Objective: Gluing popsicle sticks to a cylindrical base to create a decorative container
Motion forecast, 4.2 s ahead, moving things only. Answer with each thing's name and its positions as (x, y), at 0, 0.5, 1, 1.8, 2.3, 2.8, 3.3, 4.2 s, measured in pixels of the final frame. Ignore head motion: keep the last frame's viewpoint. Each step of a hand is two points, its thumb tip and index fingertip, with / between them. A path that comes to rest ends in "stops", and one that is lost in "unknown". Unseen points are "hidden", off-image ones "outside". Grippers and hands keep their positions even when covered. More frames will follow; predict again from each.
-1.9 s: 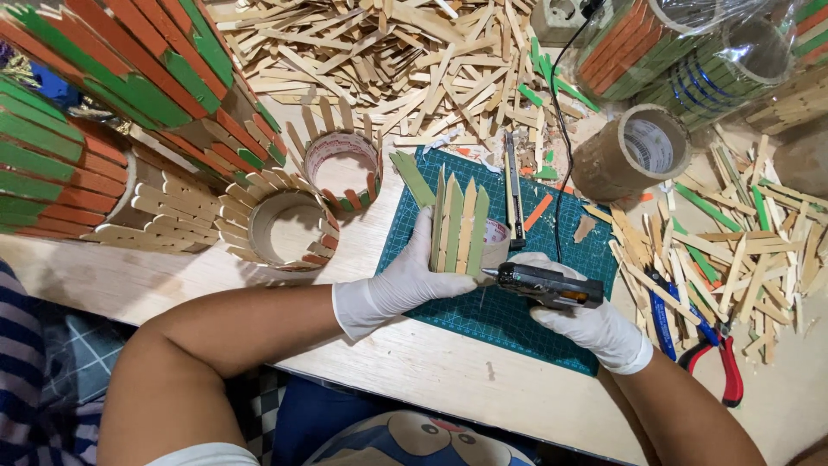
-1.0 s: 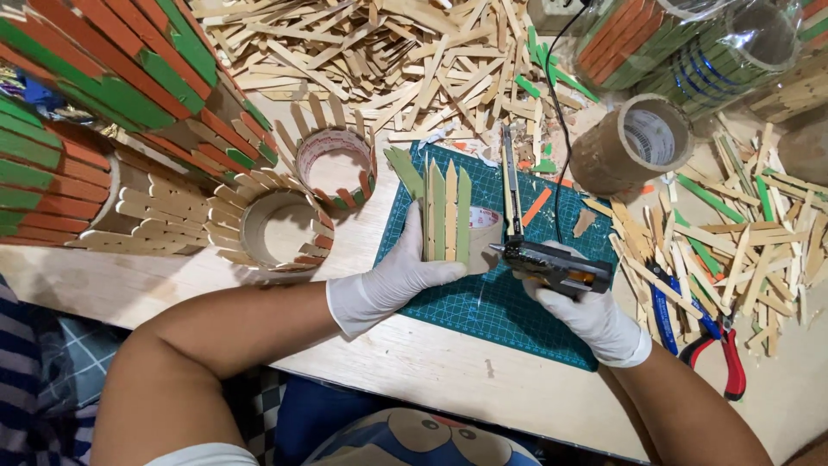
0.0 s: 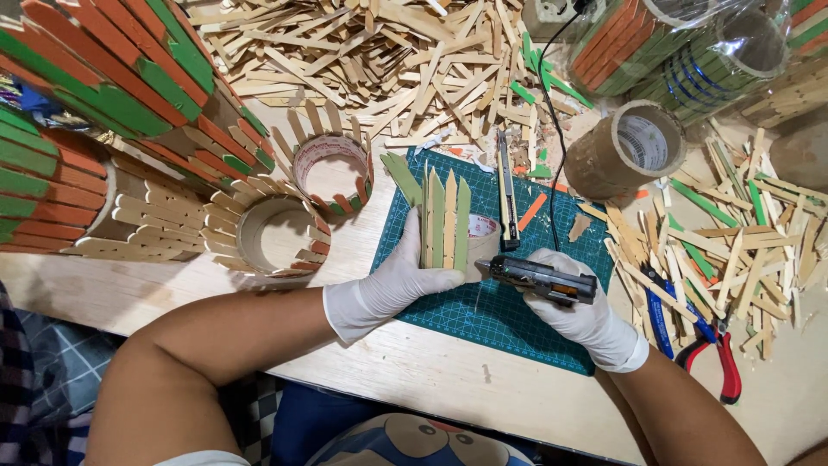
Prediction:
cardboard ring with green and plain popsicle sticks: (455, 234) (454, 233) (455, 232) (454, 231) (453, 230) (454, 230) (455, 230) (469, 223)
black hot glue gun: (542, 278) (541, 277) (543, 276) (541, 273) (541, 272) (542, 272) (540, 274) (665, 117)
left hand: (468, 283)/(441, 198) (469, 283)/(440, 196) (467, 281)/(440, 195) (468, 281)/(439, 194) (469, 278)/(439, 194) (469, 278)/(440, 194) (469, 279)/(440, 195) (493, 280)/(456, 192)
right hand: (519, 290)/(528, 286) (518, 287)/(528, 285) (518, 286)/(532, 287) (518, 287)/(535, 286) (516, 291)/(536, 291) (516, 290)/(536, 291) (517, 286)/(537, 292) (668, 158)/(703, 103)

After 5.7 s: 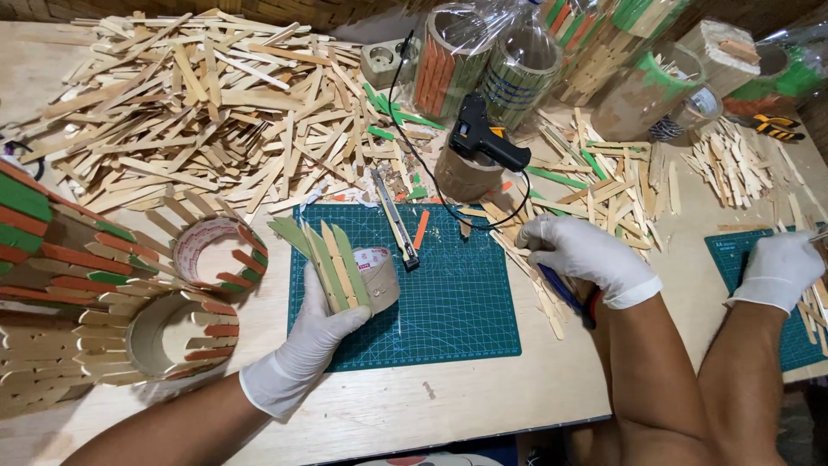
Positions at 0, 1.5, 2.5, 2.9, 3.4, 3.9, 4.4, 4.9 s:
plain pointed popsicle stick: hidden (427, 295) (405, 276) (395, 275) (390, 283) (394, 277) (390, 277) (387, 278)
left hand: (381, 314)/(332, 243) (381, 313)/(344, 247) (381, 317)/(348, 253) stops
right hand: (529, 258)/(522, 242) (423, 287)/(408, 281) (410, 260)/(401, 226) (397, 262)/(388, 222) (391, 271)/(379, 236) (395, 264)/(382, 226) (388, 264)/(375, 226) (386, 264)/(373, 226)

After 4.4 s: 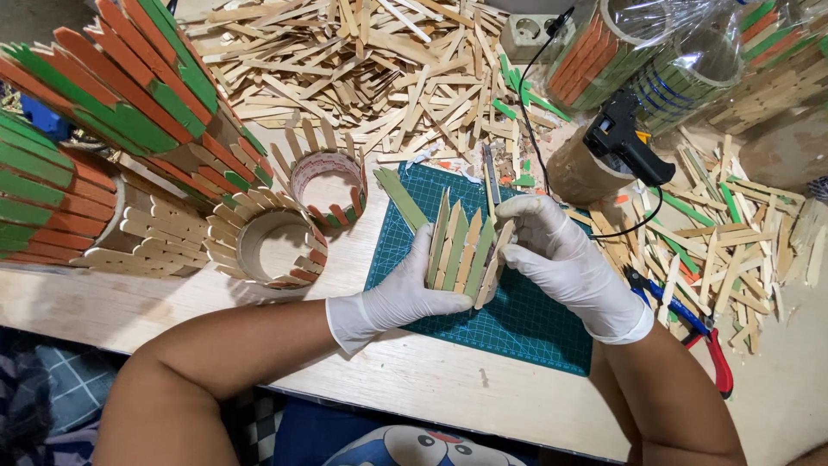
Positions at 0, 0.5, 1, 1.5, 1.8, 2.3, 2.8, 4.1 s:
plain pointed popsicle stick: (494, 264) (490, 263) (491, 260) (491, 259) (476, 245) (486, 242) stops
left hand: (475, 303)/(457, 232) (470, 303)/(455, 230) (473, 302)/(456, 230) (473, 304)/(456, 228) (472, 298)/(448, 218) (465, 286)/(444, 215) (466, 298)/(448, 217) (462, 271)/(444, 213)
right hand: (496, 250)/(495, 207) (493, 249)/(493, 206) (493, 244)/(494, 201) (491, 249)/(497, 187) (478, 292)/(496, 218) (461, 299)/(492, 246) (468, 297)/(490, 252) (459, 288)/(492, 242)

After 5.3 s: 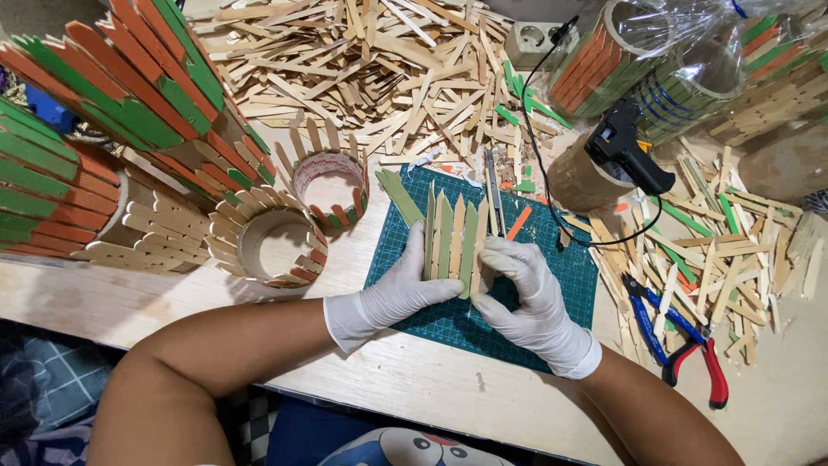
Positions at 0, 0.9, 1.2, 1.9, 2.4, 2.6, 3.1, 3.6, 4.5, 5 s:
black hot glue gun: (622, 148) (622, 148) (622, 148) (622, 148) (622, 148) (622, 148) (622, 148) (619, 149) (690, 195) (563, 246)
plain pointed popsicle stick: (480, 246) (479, 246) (478, 247) (473, 245) (475, 246) (475, 246) (474, 245) (474, 248) (466, 236) (465, 232)
left hand: (465, 286)/(444, 221) (465, 285)/(444, 217) (464, 286)/(446, 219) (463, 288)/(440, 217) (465, 292)/(444, 219) (466, 292)/(444, 218) (475, 295)/(451, 219) (465, 291)/(442, 216) (448, 282)/(439, 208) (447, 280)/(434, 207)
right hand: (467, 295)/(482, 255) (463, 298)/(481, 252) (470, 298)/(483, 252) (470, 301)/(485, 250) (474, 296)/(483, 252) (473, 297)/(482, 252) (517, 262)/(542, 221) (626, 184)/(649, 143) (650, 258)/(649, 188) (555, 293)/(540, 242)

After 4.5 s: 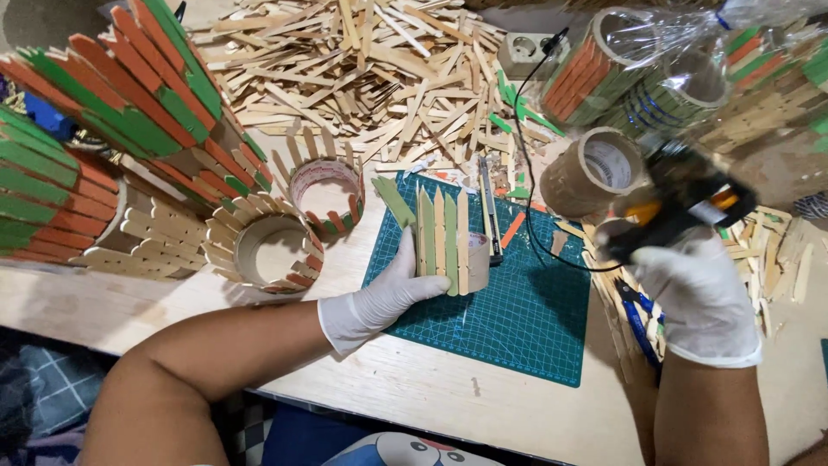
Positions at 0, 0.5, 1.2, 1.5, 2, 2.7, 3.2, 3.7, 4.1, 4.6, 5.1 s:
black hot glue gun: (679, 201) (558, 252) (543, 280) (543, 279) (543, 278) (541, 278) (541, 280) (543, 280) (541, 279) stops
right hand: (641, 262)/(639, 194) (551, 298)/(535, 248) (545, 312)/(539, 295) (540, 314)/(542, 294) (537, 307)/(541, 292) (535, 302)/(535, 283) (534, 301)/(541, 290) (536, 302)/(544, 293) (534, 300)/(537, 289) (530, 307)/(523, 285) (520, 300)/(529, 294)

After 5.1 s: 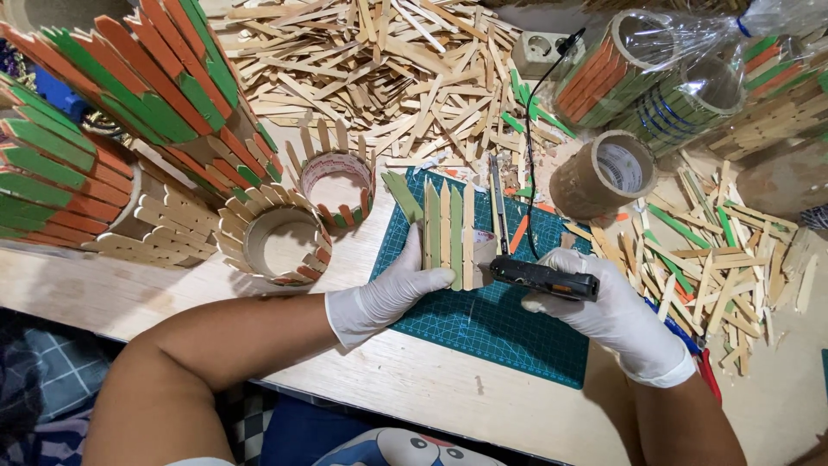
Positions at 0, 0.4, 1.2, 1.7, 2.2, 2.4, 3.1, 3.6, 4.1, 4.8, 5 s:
black hot glue gun: (543, 278) (547, 277) (544, 278) (543, 281) (543, 283) (571, 270) (629, 170) stops
left hand: (459, 276)/(437, 211) (457, 274)/(432, 206) (456, 272)/(430, 206) (465, 272)/(430, 207) (462, 273)/(432, 207) (456, 281)/(437, 207) (468, 290)/(455, 214) (467, 288)/(452, 215) (462, 286)/(450, 214) (465, 286)/(458, 217) (465, 287)/(456, 217)
right hand: (527, 300)/(537, 294) (519, 297)/(538, 293) (507, 285)/(541, 286) (530, 278)/(544, 283) (550, 287)/(551, 277) (576, 300)/(579, 273) (717, 222)/(724, 186) (712, 239)/(707, 228) (753, 223)/(747, 211) (746, 219)/(751, 204) (716, 210)/(722, 201)

